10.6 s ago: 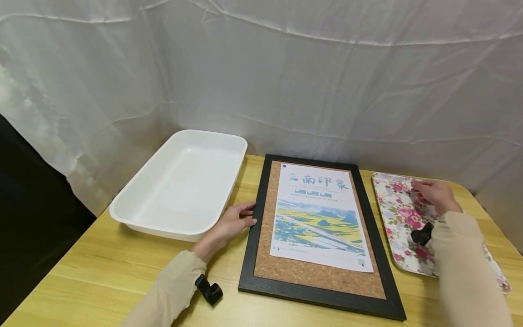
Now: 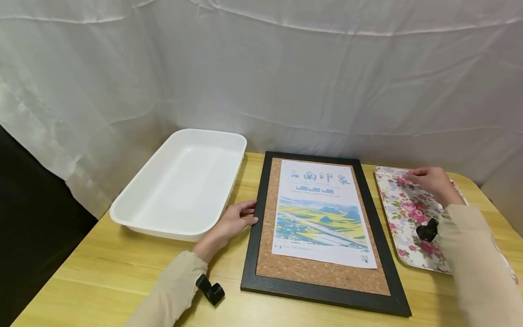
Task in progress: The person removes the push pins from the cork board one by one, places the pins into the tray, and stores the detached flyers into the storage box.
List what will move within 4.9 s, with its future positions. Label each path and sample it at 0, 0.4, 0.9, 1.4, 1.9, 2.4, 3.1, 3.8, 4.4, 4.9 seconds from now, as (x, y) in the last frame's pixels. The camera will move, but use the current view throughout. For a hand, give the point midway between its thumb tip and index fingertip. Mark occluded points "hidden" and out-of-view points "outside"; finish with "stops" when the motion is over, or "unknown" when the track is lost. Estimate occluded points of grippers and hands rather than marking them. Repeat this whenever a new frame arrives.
dark blue push pin: (404, 176) (415, 184) (415, 189) (416, 188) (416, 188) hidden hidden hidden hidden hidden
right hand: (404, 177) (418, 184) (420, 188) (420, 187) (422, 187) (412, 179) (371, 175) (355, 171) stops

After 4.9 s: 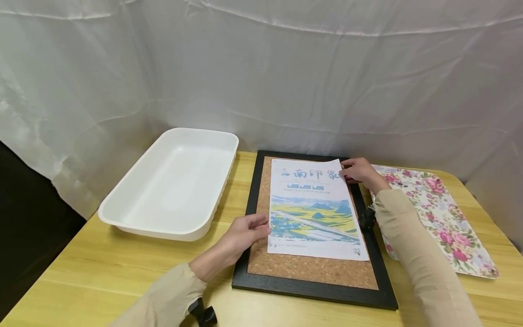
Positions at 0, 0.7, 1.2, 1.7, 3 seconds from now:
landscape paper flyer: (312, 205) (316, 206) (313, 204) (313, 205) (306, 191)
left hand: (270, 221) (276, 222) (274, 223) (273, 223) (262, 214)
right hand: (342, 168) (345, 170) (343, 169) (343, 169) (341, 155)

